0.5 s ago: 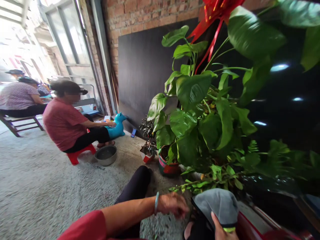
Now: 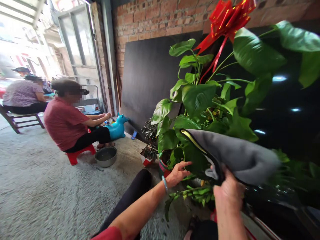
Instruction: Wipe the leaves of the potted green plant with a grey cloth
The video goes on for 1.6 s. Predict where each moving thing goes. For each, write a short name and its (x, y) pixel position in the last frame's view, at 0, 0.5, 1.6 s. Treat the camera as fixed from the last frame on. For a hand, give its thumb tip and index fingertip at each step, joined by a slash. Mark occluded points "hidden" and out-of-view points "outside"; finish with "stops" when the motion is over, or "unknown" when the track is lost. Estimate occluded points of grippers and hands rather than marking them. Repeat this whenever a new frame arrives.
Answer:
grey cloth with yellow-green side: (226, 191) (234, 162) (189, 163)
left hand: (191, 174)/(193, 165) (184, 177)/(185, 161) (168, 151)/(165, 152)

